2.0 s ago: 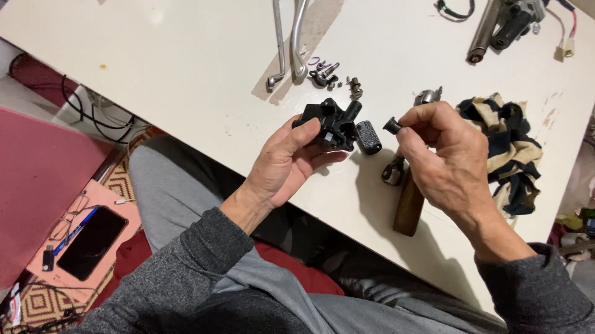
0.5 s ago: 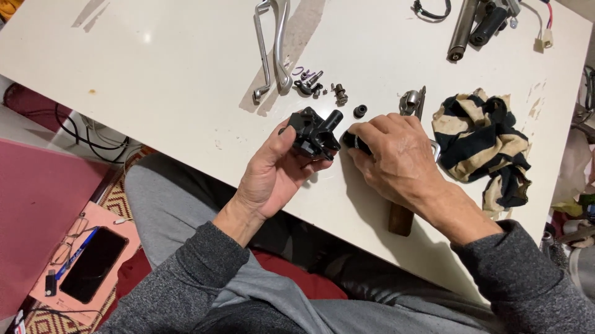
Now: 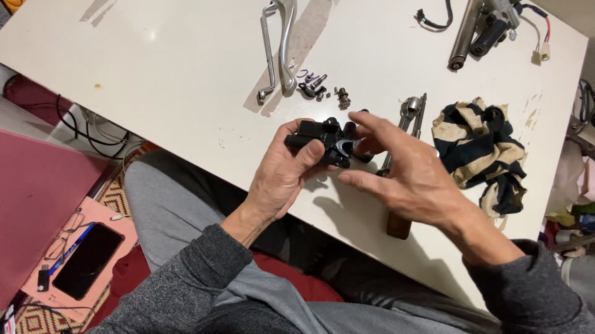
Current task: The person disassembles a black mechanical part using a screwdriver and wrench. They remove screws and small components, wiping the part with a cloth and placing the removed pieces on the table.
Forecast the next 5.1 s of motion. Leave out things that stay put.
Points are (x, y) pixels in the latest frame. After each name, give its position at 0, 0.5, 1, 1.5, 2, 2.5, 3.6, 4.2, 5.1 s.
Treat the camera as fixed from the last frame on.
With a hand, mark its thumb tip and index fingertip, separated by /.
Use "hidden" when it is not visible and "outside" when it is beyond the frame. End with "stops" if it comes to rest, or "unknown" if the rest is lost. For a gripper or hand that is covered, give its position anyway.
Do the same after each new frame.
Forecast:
black brake master cylinder body: (322, 142) (341, 137) (337, 142) (327, 139) (319, 138) (307, 137) (283, 112) (278, 115) (279, 118)
wooden-handled screwdriver: (401, 213) (401, 213) (401, 213) (401, 213) (401, 213) (417, 177) (389, 193) (388, 207) (394, 211)
small black brake switch: hidden (357, 147) (355, 145) (344, 137) (335, 137) (316, 142) (299, 117) (296, 119) (297, 126)
left hand: (316, 144)/(313, 124) (324, 148)/(324, 120) (323, 146)/(328, 120) (311, 129)/(326, 133) (302, 129)/(324, 132) (297, 120)/(319, 116) (284, 112)/(287, 80) (285, 117)/(282, 84) (290, 130)/(284, 89)
right hand: (345, 180)/(349, 116) (358, 169)/(353, 126) (357, 159)/(341, 145) (436, 122)/(439, 106) (443, 139)/(440, 136) (401, 170)/(430, 155) (416, 207)/(393, 169) (415, 219)/(389, 194) (421, 221)/(392, 200)

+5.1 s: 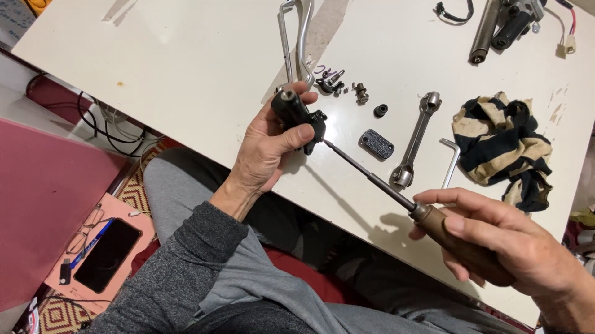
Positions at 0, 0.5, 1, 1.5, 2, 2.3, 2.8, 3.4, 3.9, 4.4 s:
black brake master cylinder body: (299, 118) (294, 120) (288, 126) (281, 120) stops
wooden-handled screwdriver: (421, 213) (405, 214) (400, 216) (390, 204) (405, 192) (414, 178) (414, 171) (417, 163) (418, 161) (414, 165)
small black brake switch: (317, 126) (313, 127) (308, 129) (300, 122) stops
left hand: (310, 130)/(304, 88) (314, 134)/(307, 100) (316, 143)/(294, 114) (308, 133)/(284, 109) (310, 141)/(286, 105) stops
right hand: (445, 223)/(413, 202) (424, 234)/(405, 201) (418, 223)/(392, 213) (391, 230)/(394, 191) (436, 188)/(416, 199) (458, 175)/(457, 166) (459, 174)/(462, 157) (471, 172)/(473, 153) (465, 179)/(475, 152) (477, 165)/(465, 157)

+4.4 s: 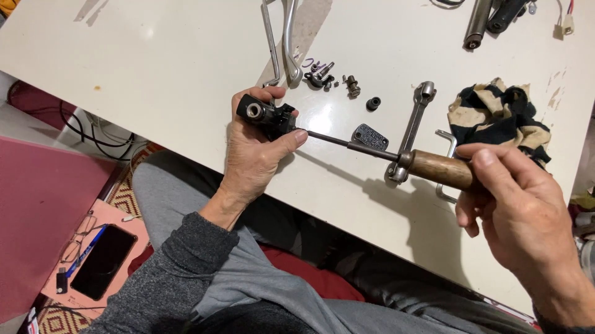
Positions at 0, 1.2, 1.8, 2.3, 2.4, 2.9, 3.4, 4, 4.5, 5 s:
right hand: (475, 158)/(462, 150) (469, 168)/(468, 148) (478, 154)/(467, 144) (469, 171)/(468, 146) (466, 182)/(477, 137) (475, 158)/(465, 150) (473, 176)/(478, 136) (470, 160)/(457, 153) (468, 171)/(469, 147) (460, 187)/(447, 164)

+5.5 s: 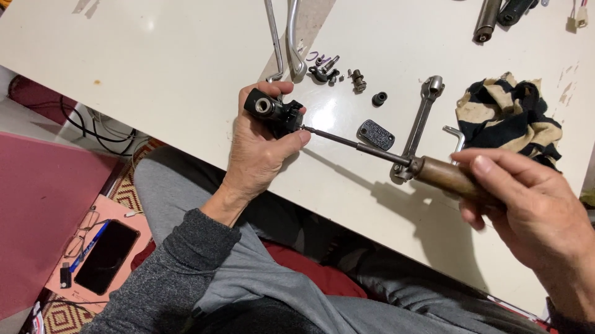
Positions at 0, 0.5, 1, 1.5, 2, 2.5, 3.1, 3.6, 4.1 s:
wooden-handled screwdriver: (419, 166) (417, 166) (419, 157) (419, 157) (423, 153) (426, 148) (489, 103) (475, 130) (444, 130)
right hand: (474, 168)/(453, 163) (478, 165)/(460, 157) (481, 165)/(466, 154) (486, 158)/(468, 153) (490, 171)/(487, 146) (491, 169)/(491, 144) (530, 141)/(539, 123) (472, 164)/(486, 137) (428, 171)/(437, 136)

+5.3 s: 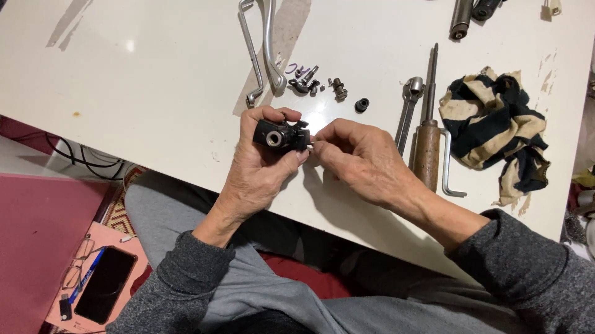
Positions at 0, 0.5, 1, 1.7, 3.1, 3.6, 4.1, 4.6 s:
black brake master cylinder body: (282, 137) (272, 124) (274, 125) (276, 127) (273, 121) (266, 116) (270, 119) (278, 130)
small dark screw: (311, 145) hidden hidden hidden (333, 114) stops
small black brake switch: (303, 138) (297, 127) (299, 128) (314, 116) hidden (362, 90) stops
left hand: (302, 155)/(281, 120) (298, 143)/(271, 112) (300, 147)/(276, 113) (301, 147)/(278, 113) (287, 131)/(284, 98) (268, 120)/(279, 99) (267, 122)/(282, 104) (280, 134)/(286, 116)
right hand: (317, 145)/(313, 154) (335, 111)/(346, 113) (306, 124)/(307, 129) (318, 123)/(313, 126) (342, 102)/(343, 95) (416, 86)/(409, 83) (471, 87)/(464, 80) (502, 94)/(491, 88)

